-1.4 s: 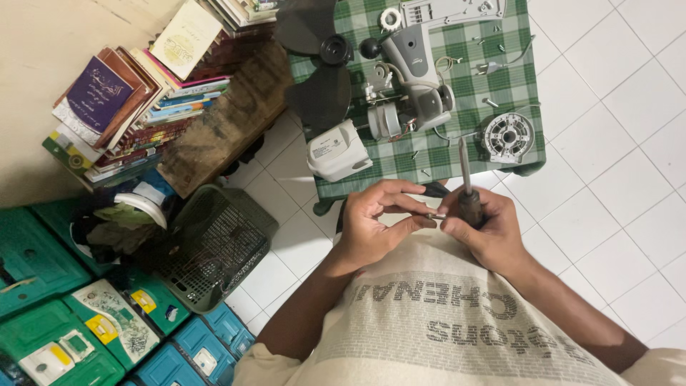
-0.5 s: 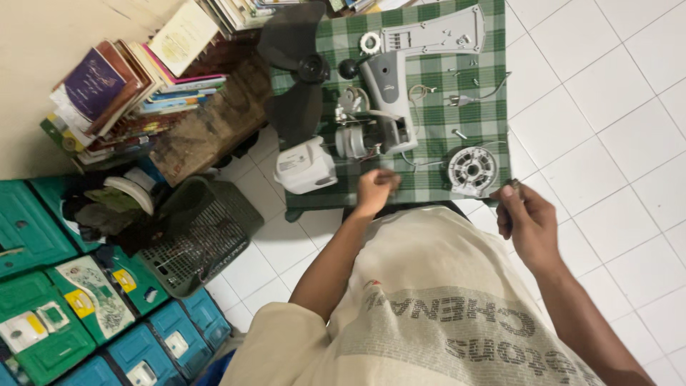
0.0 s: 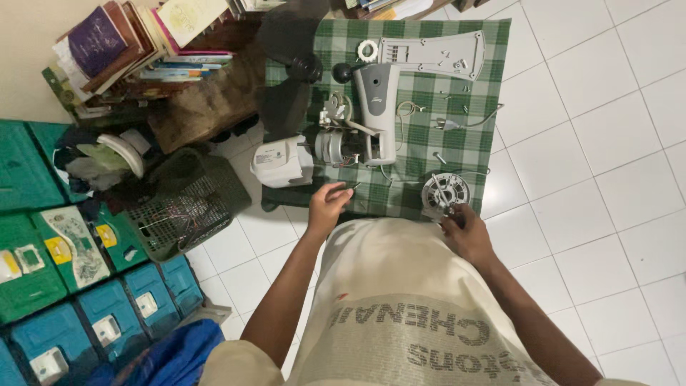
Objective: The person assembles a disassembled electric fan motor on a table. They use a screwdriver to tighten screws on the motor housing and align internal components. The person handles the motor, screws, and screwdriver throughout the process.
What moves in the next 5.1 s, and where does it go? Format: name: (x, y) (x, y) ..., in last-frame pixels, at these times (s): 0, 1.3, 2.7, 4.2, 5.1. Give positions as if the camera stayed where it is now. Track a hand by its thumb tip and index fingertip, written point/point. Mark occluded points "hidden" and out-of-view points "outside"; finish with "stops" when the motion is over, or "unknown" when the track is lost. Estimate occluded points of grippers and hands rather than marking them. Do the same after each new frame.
dark-handled screwdriver: (452, 212) (410, 190) (394, 193) hidden hidden
metal fan motor with white gearbox: (336, 144) (346, 139) (346, 141) (351, 168) (352, 171)
left hand: (349, 194)/(344, 186) (341, 165)/(324, 101) (335, 147)/(331, 126) (322, 183)/(330, 157) (317, 186)/(325, 154)
right hand: (445, 219)/(450, 213) (402, 195)/(403, 196) (382, 200)/(396, 198) (363, 172)/(368, 169) (365, 190)/(376, 174)

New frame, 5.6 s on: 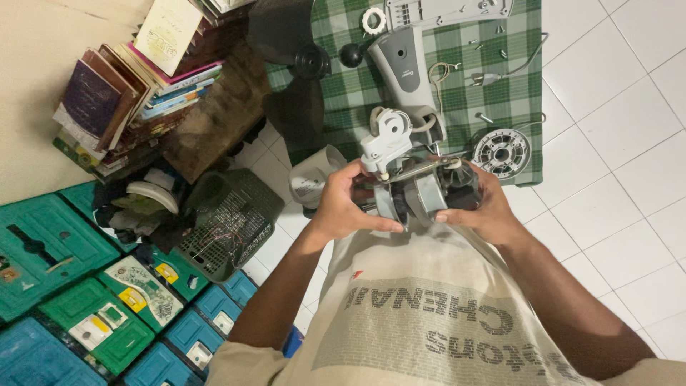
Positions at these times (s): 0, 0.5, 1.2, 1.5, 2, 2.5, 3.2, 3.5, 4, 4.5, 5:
dark-handled screwdriver: hidden hidden hidden hidden hidden hidden (476, 187) (526, 184) (545, 178) (483, 153) (482, 145)
metal fan motor with white gearbox: (418, 190) (417, 186) (415, 186) (419, 190) (414, 193) (403, 178) (391, 179) (399, 183) (409, 199) (373, 182) (347, 184)
left hand: (397, 226)/(388, 175) (394, 221)/(391, 171) (394, 222)/(396, 178) (398, 227)/(397, 185) (408, 239)/(404, 166) (410, 214)/(399, 163) (416, 202)/(398, 171) (418, 203)/(390, 164) (429, 214)/(402, 169) (386, 204)/(365, 164) (363, 207)/(347, 165)
right hand: (436, 216)/(434, 163) (439, 212)/(439, 175) (435, 211)/(439, 175) (438, 225)/(441, 165) (423, 229)/(430, 168) (445, 193)/(462, 174) (474, 207)/(474, 190) (534, 204)/(545, 183) (576, 189)/(617, 123) (519, 137)/(550, 101) (489, 135)/(502, 121)

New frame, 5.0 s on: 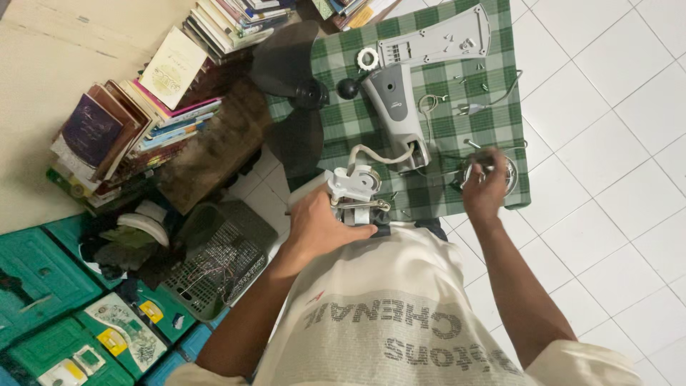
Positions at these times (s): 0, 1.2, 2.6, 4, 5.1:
dark-handled screwdriver: (476, 172) (446, 194) (373, 179) (362, 176) (380, 186)
metal fan motor with white gearbox: (358, 207) (370, 218) (381, 225) (372, 218) (387, 223)
left hand: (373, 228)/(357, 190) (379, 235)/(360, 188) (400, 241)/(376, 206) (400, 236)/(372, 199) (406, 241)/(379, 202)
right hand: (482, 163)/(493, 150) (438, 195)/(492, 166) (368, 140)/(362, 156) (371, 158)/(365, 161) (372, 182)/(367, 175)

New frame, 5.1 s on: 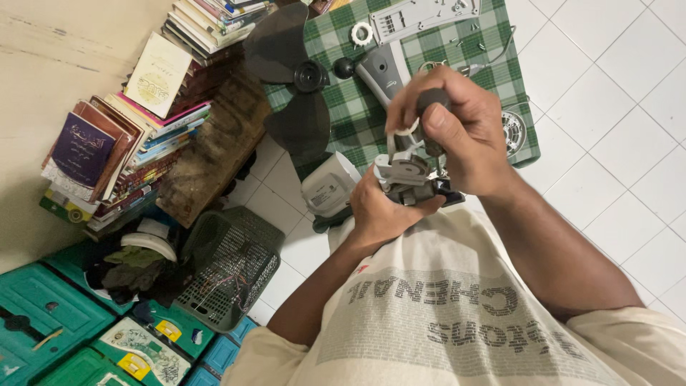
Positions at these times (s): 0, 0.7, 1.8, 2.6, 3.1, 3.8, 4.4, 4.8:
dark-handled screwdriver: (435, 123) (445, 136) (424, 109) (419, 131) (422, 127) (423, 120) stops
left hand: (439, 200)/(405, 166) (438, 196)/(410, 166) (428, 186)/(409, 170) (423, 182)/(404, 168) (422, 178)/(406, 166) stops
right hand: (434, 114)/(412, 120) (461, 126)/(430, 124) (416, 104)/(432, 91) (455, 113)/(401, 116) (453, 87)/(410, 107) (442, 92)/(430, 95) (442, 65)/(391, 94) (446, 78)/(396, 78)

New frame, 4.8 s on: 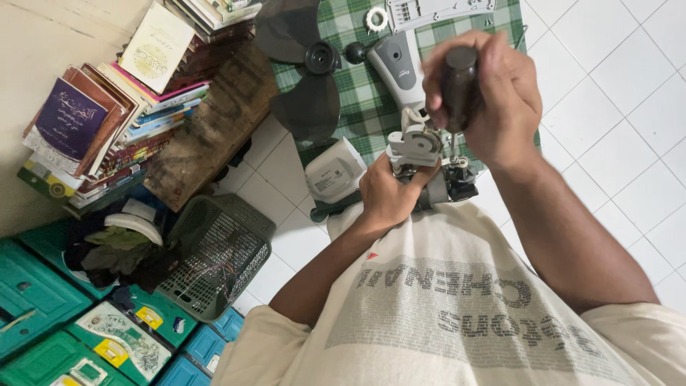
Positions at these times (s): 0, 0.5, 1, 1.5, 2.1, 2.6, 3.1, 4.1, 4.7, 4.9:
dark-handled screwdriver: (458, 99) (458, 88) (471, 97) (576, 87) (450, 159) (479, 156) (465, 156) (462, 150) (489, 147) (508, 160)
metal fan motor with white gearbox: (431, 174) (431, 175) (431, 175) (420, 172) (393, 118) (409, 163) (403, 167) (421, 171) (401, 156) (400, 150)
left hand: (437, 167)/(419, 154) (437, 167)/(419, 155) (438, 169)/(420, 157) (423, 163)/(405, 152) (384, 91)/(389, 87) (411, 152)/(394, 146) (402, 163)/(389, 155) (424, 165)/(411, 157) (404, 149)/(383, 143) (403, 145)/(383, 140)
right hand: (496, 55)/(436, 56) (448, 73)/(442, 53) (501, 47)/(455, 81) (549, 56)/(545, 78) (434, 165)/(443, 165) (466, 148)/(464, 149) (439, 158)/(436, 147) (442, 166)/(438, 152) (462, 159)/(467, 137) (520, 110)/(472, 137)

